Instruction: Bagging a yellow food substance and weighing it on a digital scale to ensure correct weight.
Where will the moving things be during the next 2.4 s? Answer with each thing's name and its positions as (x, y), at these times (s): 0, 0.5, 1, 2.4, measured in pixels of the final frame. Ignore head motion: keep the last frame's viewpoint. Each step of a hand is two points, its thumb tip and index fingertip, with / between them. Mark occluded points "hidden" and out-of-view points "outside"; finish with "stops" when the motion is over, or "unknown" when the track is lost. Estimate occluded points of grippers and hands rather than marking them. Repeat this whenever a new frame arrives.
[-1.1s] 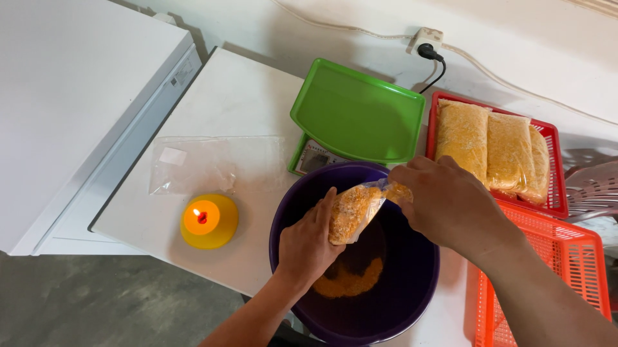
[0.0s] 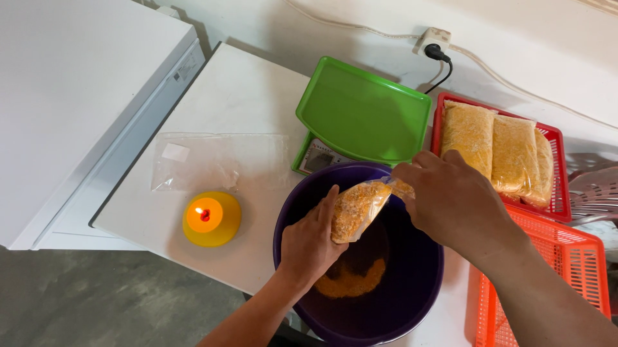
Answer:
nearly empty clear plastic bag of crumbs: (403, 190) (402, 188) (401, 187) (446, 227)
left hand: (345, 242)/(332, 185) (345, 241)/(333, 186) (346, 244)/(333, 186) (360, 243)/(357, 199)
right hand: (410, 206)/(395, 172) (409, 200)/(395, 170) (409, 201)/(395, 170) (452, 246)/(457, 216)

